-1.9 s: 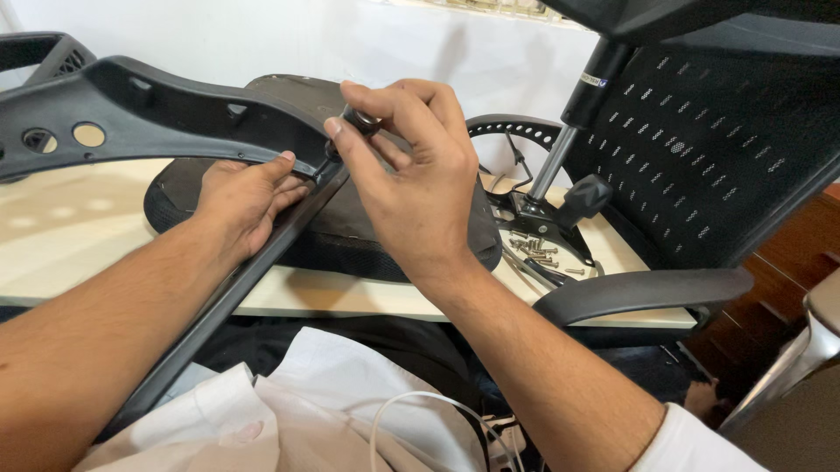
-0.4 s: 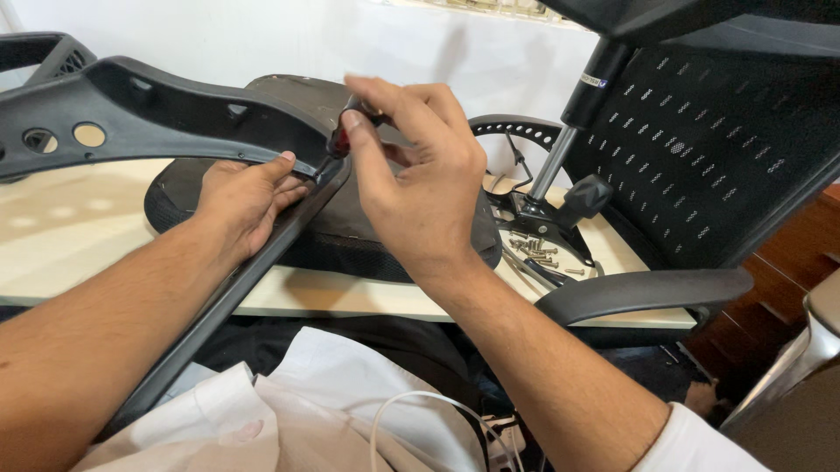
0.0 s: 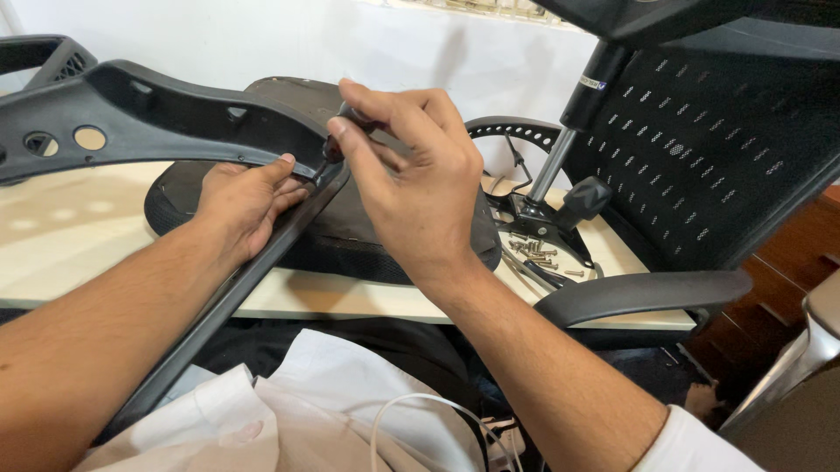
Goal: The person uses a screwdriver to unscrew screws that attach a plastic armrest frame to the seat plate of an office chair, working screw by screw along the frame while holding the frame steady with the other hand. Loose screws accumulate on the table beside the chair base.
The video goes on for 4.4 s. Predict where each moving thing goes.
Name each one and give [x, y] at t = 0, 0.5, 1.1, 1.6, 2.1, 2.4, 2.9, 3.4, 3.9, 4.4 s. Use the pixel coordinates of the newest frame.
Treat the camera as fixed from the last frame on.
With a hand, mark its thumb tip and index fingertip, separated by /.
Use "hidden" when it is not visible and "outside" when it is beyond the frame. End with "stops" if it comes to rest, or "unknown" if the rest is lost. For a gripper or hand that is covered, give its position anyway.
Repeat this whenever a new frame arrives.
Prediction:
red and black screwdriver: [336, 144] [333, 144] [338, 144] [336, 144] [344, 139] [347, 136] [343, 139] [351, 140] [355, 139] [347, 143]
right hand: [338, 124]/[340, 85] [334, 123]/[333, 73] [340, 128]/[346, 92] [343, 126]/[340, 87] [354, 118]/[351, 76] [362, 113]/[363, 68] [361, 121]/[361, 77] [373, 120]/[375, 78] [366, 115]/[379, 71] [361, 123]/[359, 82]

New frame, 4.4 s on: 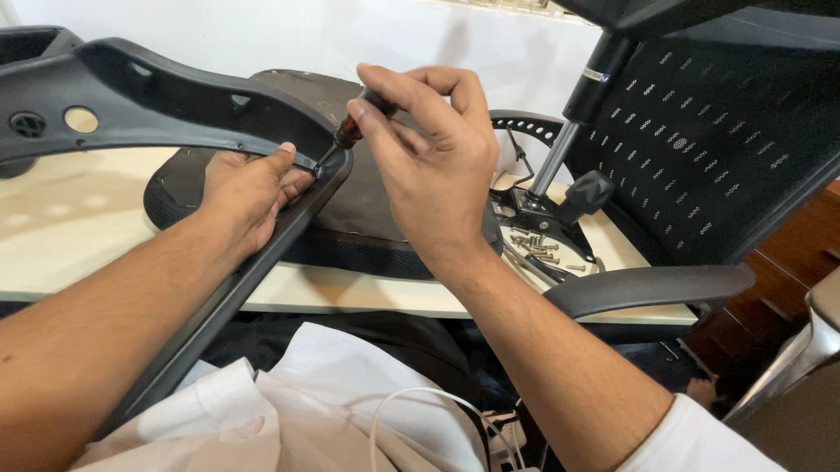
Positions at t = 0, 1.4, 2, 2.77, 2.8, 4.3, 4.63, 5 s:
red and black screwdriver: [350, 130] [373, 121] [371, 112] [374, 118] stops
right hand: [365, 109]/[364, 66] [402, 97]/[419, 58] [397, 96]/[405, 41] [403, 95]/[411, 51] [405, 95]/[413, 49] [402, 103]/[410, 62] [404, 102]/[419, 56] [406, 105]/[417, 52]

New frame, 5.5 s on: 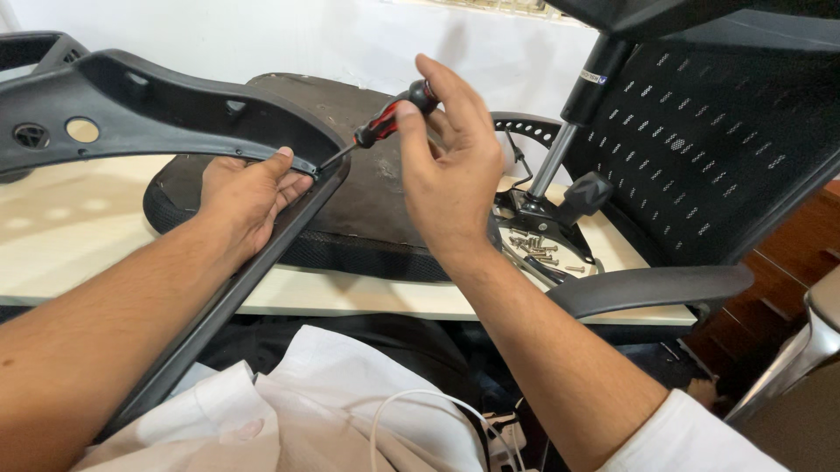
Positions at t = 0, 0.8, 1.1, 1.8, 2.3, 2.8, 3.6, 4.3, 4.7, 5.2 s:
red and black screwdriver: [378, 126] [375, 123] [381, 129] [407, 116] [426, 103] [436, 125] [438, 236] hidden hidden [499, 212]
black plastic armrest frame: [175, 121] [173, 120] [174, 121] [177, 139] [179, 149] [168, 150] stops
small metal screw: [318, 170] [317, 171] [318, 171] [322, 155] [328, 129] [332, 139] [358, 144] hidden hidden hidden
left hand: [286, 150]/[287, 154] [286, 150]/[287, 155] [288, 150]/[289, 153] [287, 153]/[292, 169] [275, 168]/[285, 177] [278, 158]/[281, 161] [352, 136]/[353, 141] [298, 170]/[272, 175] [291, 175]/[267, 190] [305, 201]/[247, 229]
right hand: [405, 107]/[417, 58] [404, 102]/[421, 54] [415, 109]/[428, 59] [452, 99]/[473, 57] [479, 91]/[501, 56] [496, 112]/[507, 100] [363, 150]/[366, 149] [517, 241]/[533, 244] [522, 240]/[535, 241] [431, 166]/[440, 177]

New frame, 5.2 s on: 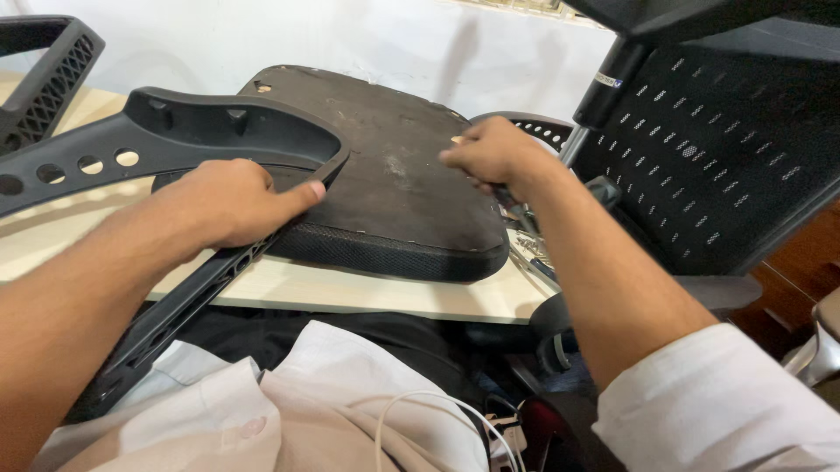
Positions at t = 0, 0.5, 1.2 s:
red and black screwdriver: [514, 210] [418, 230] [409, 245]
black plastic armrest frame: [184, 142] [202, 141] [227, 149]
left hand: [320, 192]/[260, 218] [320, 242]/[288, 218] [74, 164]/[95, 169]
right hand: [447, 161]/[456, 172] [340, 154]/[354, 192] [363, 171]/[362, 192]

